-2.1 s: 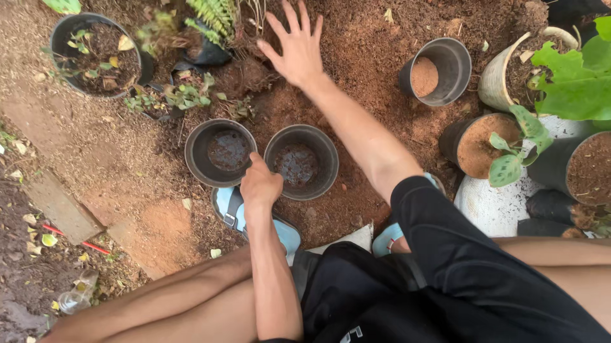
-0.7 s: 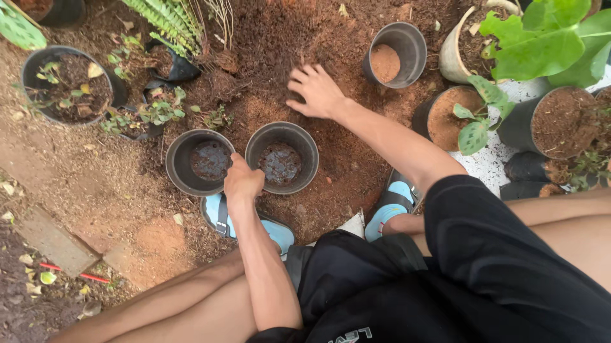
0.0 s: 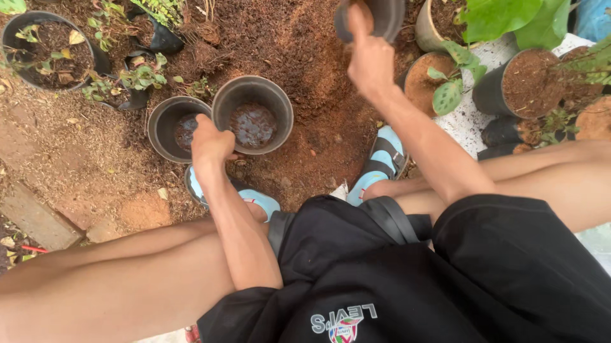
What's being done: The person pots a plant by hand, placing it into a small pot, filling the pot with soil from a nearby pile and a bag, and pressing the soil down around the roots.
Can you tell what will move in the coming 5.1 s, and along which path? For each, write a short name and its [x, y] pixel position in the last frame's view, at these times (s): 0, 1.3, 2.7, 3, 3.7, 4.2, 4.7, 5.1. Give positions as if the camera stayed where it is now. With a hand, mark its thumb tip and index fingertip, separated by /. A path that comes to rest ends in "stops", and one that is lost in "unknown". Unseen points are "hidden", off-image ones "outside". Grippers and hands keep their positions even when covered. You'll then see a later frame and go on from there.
dark plastic pot: [181, 130] [236, 144] outside stops
dark plastic pot: [252, 115] [303, 143] stops
dark plastic pot with sandy residue: [370, 17] [377, 39] hidden outside outside outside outside outside
white woven sack with red print: [172, 336] [172, 336] [172, 336] [172, 336] outside outside outside outside
left hand: [223, 139]/[211, 126] [270, 134]/[234, 135] outside outside outside outside outside outside
right hand: [359, 51]/[357, 17] [422, 32]/[401, 24] outside outside outside outside outside outside

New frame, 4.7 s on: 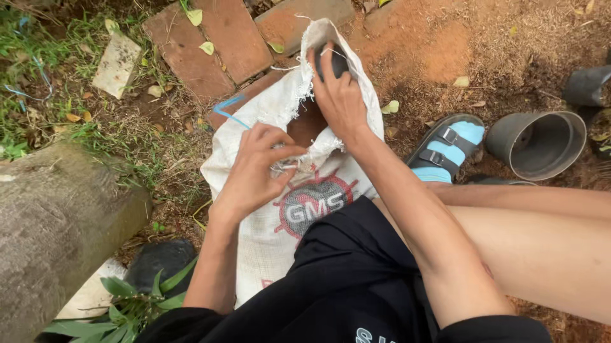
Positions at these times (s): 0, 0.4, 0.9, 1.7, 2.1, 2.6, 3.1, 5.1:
dark plastic pot with sandy residue: [331, 65] [302, 69] [297, 73] [322, 107] [314, 113] hidden hidden [451, 84]
white woven sack with red print: [291, 176] [298, 157] [293, 150] [307, 168] [305, 173] [310, 169] [305, 169] [312, 183]
left hand: [291, 177]/[299, 157] [251, 148]/[222, 105] [215, 120]/[222, 118] [301, 147]/[303, 118] [300, 161]/[307, 154] [333, 153]/[334, 144] [349, 138]/[352, 129] [299, 157]/[303, 139]
right hand: [330, 84]/[314, 50] [310, 94]/[293, 54] [291, 101]/[283, 86] [328, 129]/[314, 86] [319, 130]/[319, 96] [308, 120]/[301, 113] [328, 129]/[326, 123] [521, 75]/[479, 65]

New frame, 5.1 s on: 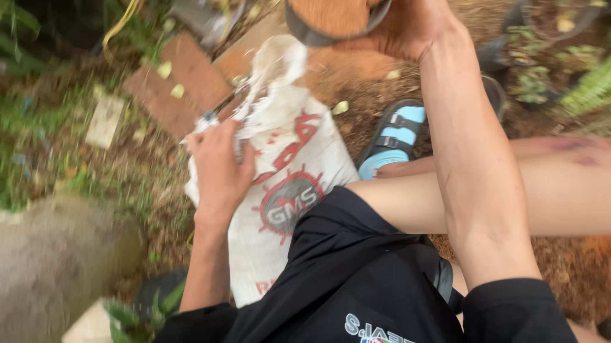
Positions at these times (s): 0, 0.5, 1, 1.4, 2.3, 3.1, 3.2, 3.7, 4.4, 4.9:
dark plastic pot with sandy residue: [336, 14] [580, 239] outside outside outside stops
white woven sack with red print: [277, 181] [304, 198] stops
left hand: [250, 146]/[244, 127] [302, 127]/[307, 103] [603, 149]/[597, 133] outside [571, 225]/[556, 204] [588, 227]/[572, 206] [587, 228]/[572, 206] [604, 230]/[585, 207] outside/[606, 219] outside/[606, 220]

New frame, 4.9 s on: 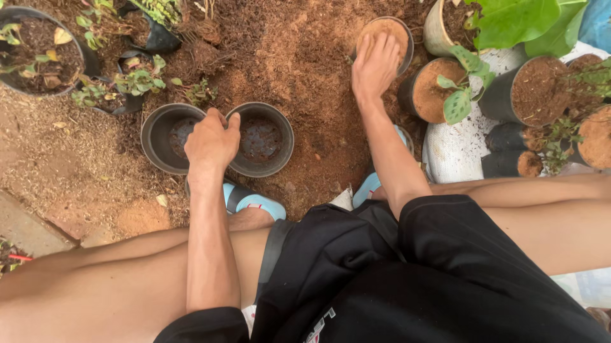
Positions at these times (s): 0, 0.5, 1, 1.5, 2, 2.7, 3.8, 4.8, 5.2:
left hand: [235, 116]/[222, 125] [233, 115]/[219, 125] [232, 112]/[220, 124] [229, 112]/[218, 120] [228, 102]/[213, 106] [264, 90]/[251, 101] [262, 85]/[245, 55] [249, 86]/[229, 68] [256, 86]/[237, 68]
right hand: [369, 35]/[378, 32] [333, 34]/[331, 25] [300, 57]/[292, 45] [314, 79]/[324, 49] [306, 41]/[315, 25] [306, 65]/[322, 27] [295, 112]/[297, 80] [293, 64]/[291, 53] [304, 84]/[306, 40]

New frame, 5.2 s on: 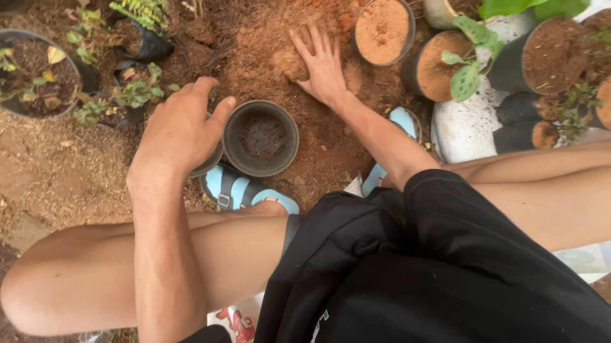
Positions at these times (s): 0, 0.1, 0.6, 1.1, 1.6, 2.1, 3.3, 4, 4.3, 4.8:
left hand: [229, 99]/[209, 82] [229, 100]/[208, 82] [229, 101]/[210, 84] [228, 103]/[209, 88] [229, 107]/[212, 91] [230, 108]/[211, 93] [235, 101]/[216, 85] [248, 120]/[231, 111] [235, 113]/[217, 100] [232, 110]/[216, 93]
right hand: [294, 83]/[289, 37] [289, 80]/[283, 35] [321, 50]/[317, 28] [315, 50]/[320, 34] [299, 25]/[302, 28] [286, 97]/[276, 60] [306, 106]/[294, 65] [291, 57]/[294, 35] [281, 103]/[285, 61] [279, 57]/[283, 28]

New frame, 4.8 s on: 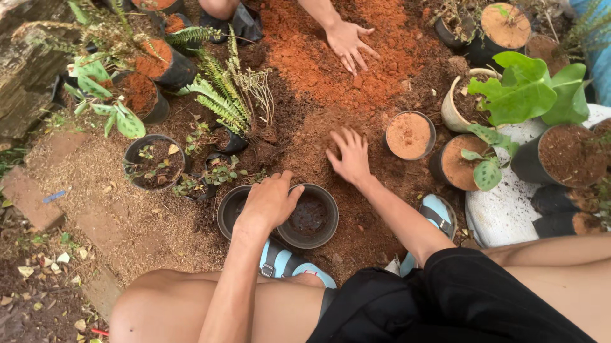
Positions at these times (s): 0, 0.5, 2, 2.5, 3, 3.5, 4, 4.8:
dark plastic pot: [243, 212] [243, 212] [243, 212] [243, 212] [243, 212] [243, 212] [243, 212] [267, 226]
dark plastic pot: [306, 216] [306, 216] [306, 216] [306, 216] [306, 216] [306, 216] [318, 221] [327, 211]
left hand: [300, 188]/[288, 177] [301, 190]/[288, 176] [303, 194]/[291, 184] [303, 195]/[291, 183] [306, 195]/[294, 183] [305, 195]/[294, 183] [296, 213]/[294, 196] [296, 213]/[295, 192]
right hand: [330, 154]/[334, 134] [392, 131]/[404, 121] [326, 168]/[323, 163] [339, 181]/[331, 167] [340, 185]/[355, 162] [334, 175]/[333, 154] [345, 190]/[358, 158] [338, 155]/[341, 140]

